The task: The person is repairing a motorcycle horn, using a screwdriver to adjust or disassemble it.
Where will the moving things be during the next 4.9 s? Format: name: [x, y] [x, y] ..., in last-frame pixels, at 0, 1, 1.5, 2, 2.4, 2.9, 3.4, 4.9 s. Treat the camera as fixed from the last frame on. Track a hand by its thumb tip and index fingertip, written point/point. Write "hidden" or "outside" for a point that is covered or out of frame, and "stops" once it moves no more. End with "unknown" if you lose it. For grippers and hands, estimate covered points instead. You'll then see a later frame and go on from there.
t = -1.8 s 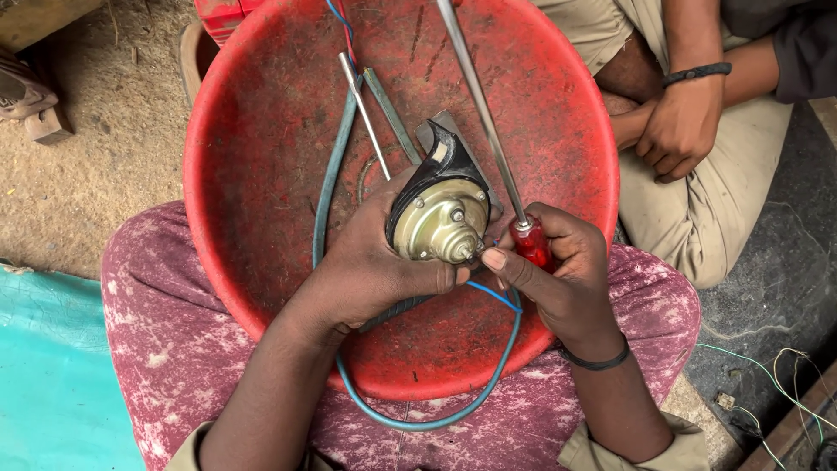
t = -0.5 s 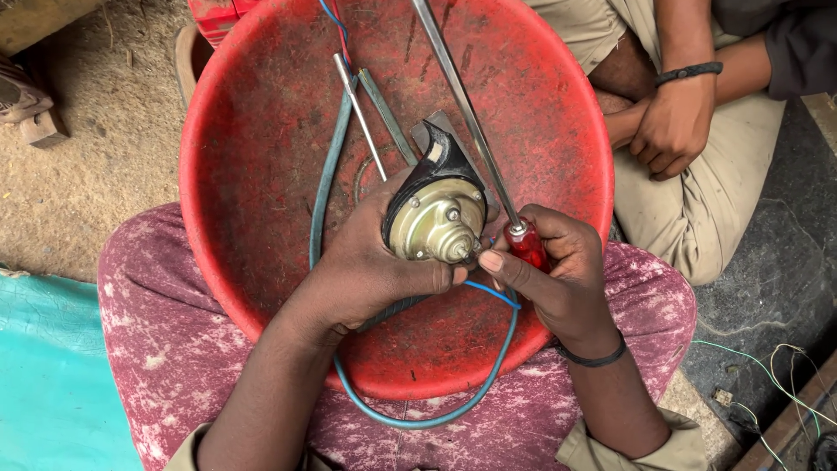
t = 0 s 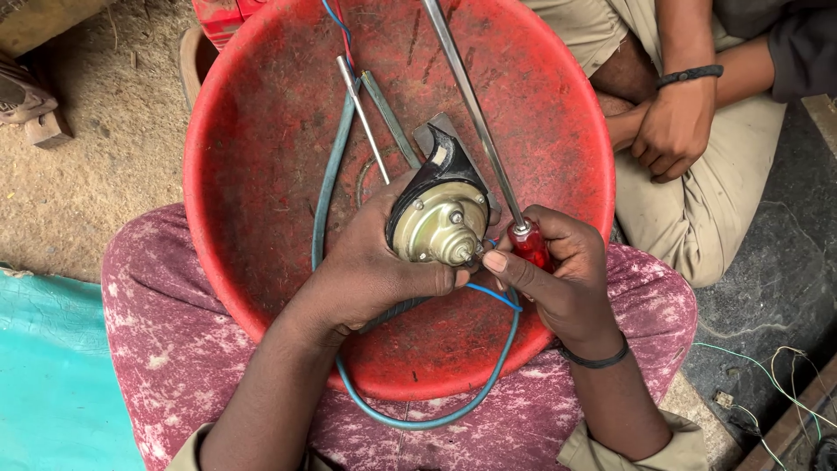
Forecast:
black and brass motorcycle horn: [439, 212] [332, 149] [329, 150] [342, 160] [345, 158] [353, 158] [380, 168] [444, 207]
red-handled screwdriver: [487, 144] [530, 221] [527, 223] [531, 232] [534, 226] [597, 220] [616, 169] [581, 152]
thin red wire: hidden [526, 251] [526, 251] [526, 251] [526, 251] [526, 251] [545, 264] hidden
thin blue wire: [493, 293] [431, 242] [430, 243] [423, 271] [429, 261] [441, 255] [461, 254] [504, 289]
left hand: [464, 279]/[471, 202] [381, 204]/[339, 144] [376, 202]/[331, 148] [374, 213]/[327, 146] [382, 209]/[339, 144] [396, 210]/[363, 147] [421, 230]/[407, 156] [477, 274]/[477, 192]
right hand: [495, 259]/[509, 257] [567, 258]/[594, 214] [563, 263]/[591, 219] [574, 267]/[583, 229] [575, 261]/[600, 231] [595, 287]/[599, 264] [605, 293]/[605, 267] [505, 249]/[538, 236]

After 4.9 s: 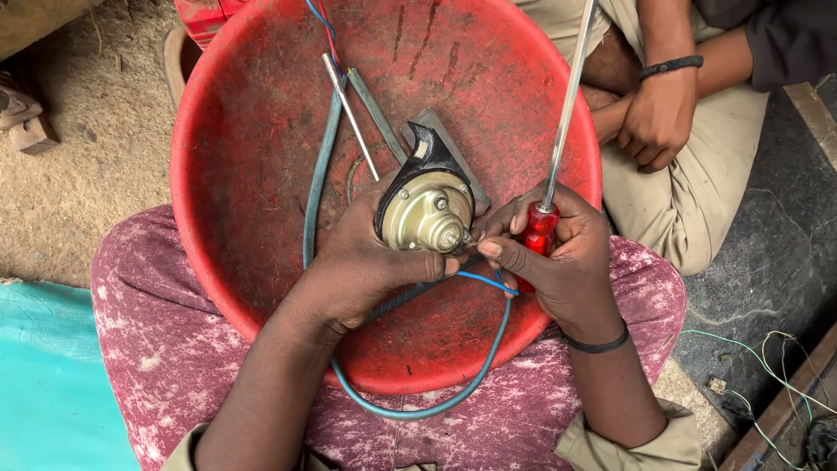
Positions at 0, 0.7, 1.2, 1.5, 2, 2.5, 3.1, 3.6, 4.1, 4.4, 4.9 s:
black and brass motorcycle horn: [426, 201] [427, 199] [434, 191] [445, 188] [444, 186] [437, 185] stops
red-handled screwdriver: [560, 144] [557, 147] [568, 150] [580, 148] [586, 146] [596, 147] [574, 148] [573, 149] [573, 152] [572, 150] [564, 152]
left hand: [459, 266]/[459, 185] [459, 264]/[457, 184] [464, 258]/[454, 184] [463, 252]/[461, 191] [461, 249]/[458, 195] [454, 244]/[449, 186] [458, 248]/[452, 189] stops

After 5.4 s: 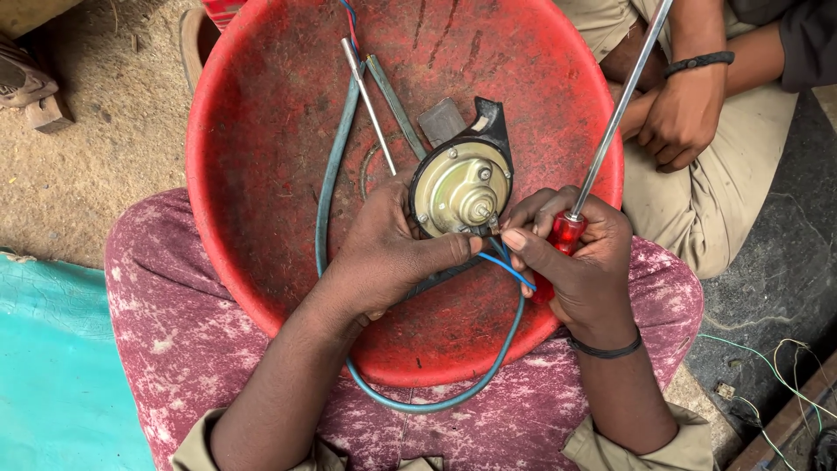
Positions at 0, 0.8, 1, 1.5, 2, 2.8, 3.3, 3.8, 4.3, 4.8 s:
black and brass motorcycle horn: [462, 182] [314, 116] [306, 117] [362, 138] [376, 138] [317, 128] [313, 124] [308, 124] [298, 121] [301, 121]
red-handled screwdriver: [604, 147] [512, 206] [511, 196] [486, 223] [480, 196] [519, 203] [516, 213] [512, 204] stops
thin blue wire: [507, 268] [422, 220] [415, 219] [428, 250] [441, 244] [419, 219] [418, 216] [416, 213] [407, 220] [410, 222]
left hand: [481, 245]/[477, 184] [356, 167]/[322, 113] [347, 164]/[311, 115] [387, 190]/[338, 121] [412, 213]/[379, 144] [362, 177]/[337, 118] [359, 173]/[326, 118] [355, 170]/[320, 117] [337, 157]/[292, 121] [338, 159]/[292, 119]
right hand: [511, 232]/[537, 231] [554, 247]/[584, 213] [552, 241]/[583, 218] [569, 269]/[572, 242] [572, 259]/[567, 239] [571, 243]/[599, 211] [559, 255]/[594, 221] [559, 249]/[592, 215] [554, 248]/[587, 216] [554, 248]/[583, 212]

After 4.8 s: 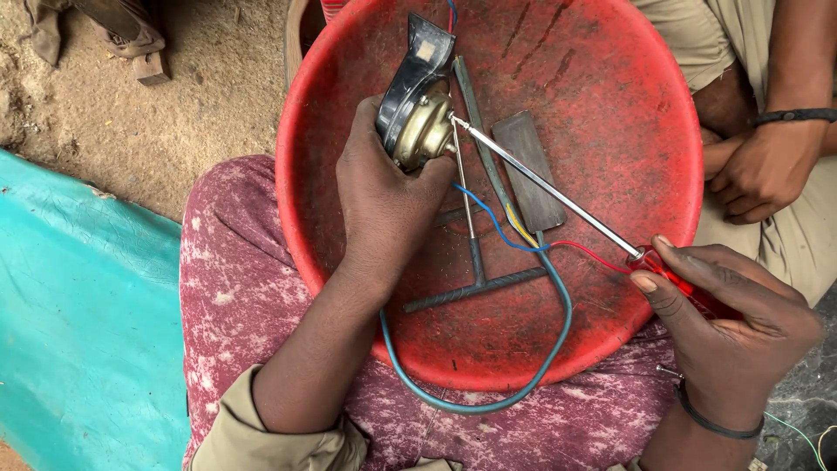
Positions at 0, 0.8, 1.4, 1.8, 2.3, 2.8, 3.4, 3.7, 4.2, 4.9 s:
black and brass motorcycle horn: [417, 110] [420, 115] [470, 138] [531, 181] [543, 188] [544, 189] [478, 146] [430, 123] [422, 120] [418, 115]
red-handled screwdriver: [591, 222] [613, 213] [788, 195] [748, 187] [726, 187] [727, 185] [666, 216] [614, 222] [594, 230] [567, 230]
thin red wire: [592, 256] [592, 256] [609, 268] [581, 242] hidden hidden [592, 257] stops
thin blue wire: [494, 221] [494, 227] [522, 239] [561, 271] [571, 276] [575, 276] [529, 250] [505, 229] [500, 227] [488, 236]
left hand: [441, 150]/[410, 107] [444, 155]/[412, 123] [481, 187]/[475, 143] [536, 233]/[548, 195] [549, 238]/[555, 205] [549, 240]/[556, 203] [501, 201]/[487, 145] [457, 169]/[437, 118] [450, 163]/[421, 115] [439, 158]/[407, 117]
right hand: [632, 272]/[669, 243] [655, 261]/[681, 236] [655, 305]/[706, 279] [604, 244]/[661, 237] [589, 236]/[646, 233] [589, 233]/[645, 232] [647, 257]/[667, 238] [641, 270]/[685, 240] [625, 279]/[671, 245] [642, 293]/[630, 282]

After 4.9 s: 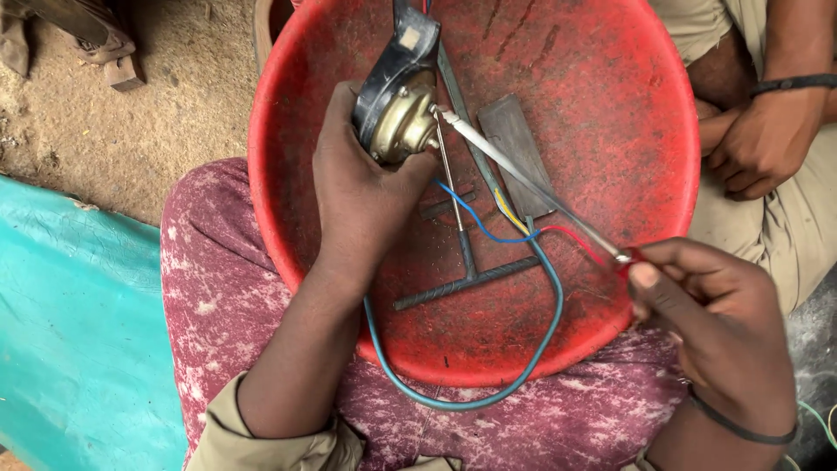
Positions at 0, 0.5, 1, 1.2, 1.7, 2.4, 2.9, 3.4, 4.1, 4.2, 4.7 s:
black and brass motorcycle horn: [398, 102] [416, 109] [518, 172] [523, 172] [524, 175] [460, 133] [388, 100] [405, 104] [394, 106] [391, 106] [397, 108]
red-handled screwdriver: [565, 212] [801, 171] [726, 163] [714, 163] [675, 161] [650, 172] [556, 210] [568, 233] [561, 223] [561, 222] [813, 224]
thin red wire: [579, 243] [612, 245] [570, 229] stops
thin blue wire: [479, 225] [501, 226] [552, 268] [558, 268] [559, 269] [525, 235] [488, 208] [482, 223] stops
left hand: [423, 146]/[386, 105] [450, 159]/[428, 104] [532, 231]/[537, 169] [536, 235]/[540, 171] [539, 236]/[543, 172] [488, 185]/[466, 121] [424, 145]/[396, 93] [431, 139]/[389, 88] [421, 144]/[379, 97] [415, 142]/[379, 98] [428, 156]/[405, 99]
right hand: [645, 275]/[634, 264] [688, 275]/[728, 268] [588, 226]/[642, 221] [584, 226]/[638, 225] [578, 225]/[626, 227] [647, 250]/[672, 228] [611, 278]/[628, 238] [623, 304]/[613, 259] [611, 285]/[637, 240] [606, 284]/[637, 235] [701, 265]/[762, 232]

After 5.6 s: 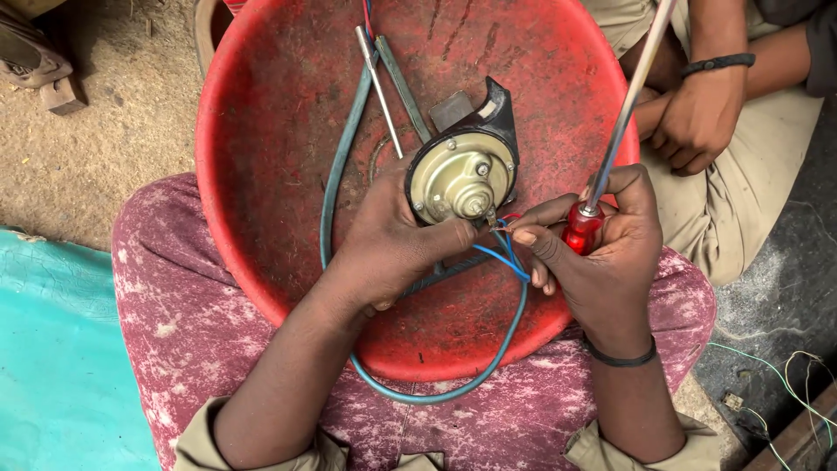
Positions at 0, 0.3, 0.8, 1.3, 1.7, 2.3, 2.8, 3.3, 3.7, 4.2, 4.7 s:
red-handled screwdriver: [615, 141] [615, 140] [597, 135] [597, 135] [575, 138] [562, 138] [554, 136] [570, 137] [548, 137] [563, 137] [596, 134]
right hand: [525, 221]/[590, 192] [526, 222]/[589, 194] [522, 219]/[586, 198] [522, 218]/[584, 200] [518, 219]/[578, 201] [517, 225]/[571, 207] [522, 223]/[577, 205] [526, 222]/[582, 204] [525, 224]/[580, 207] [526, 223]/[580, 205] [543, 220]/[597, 200]

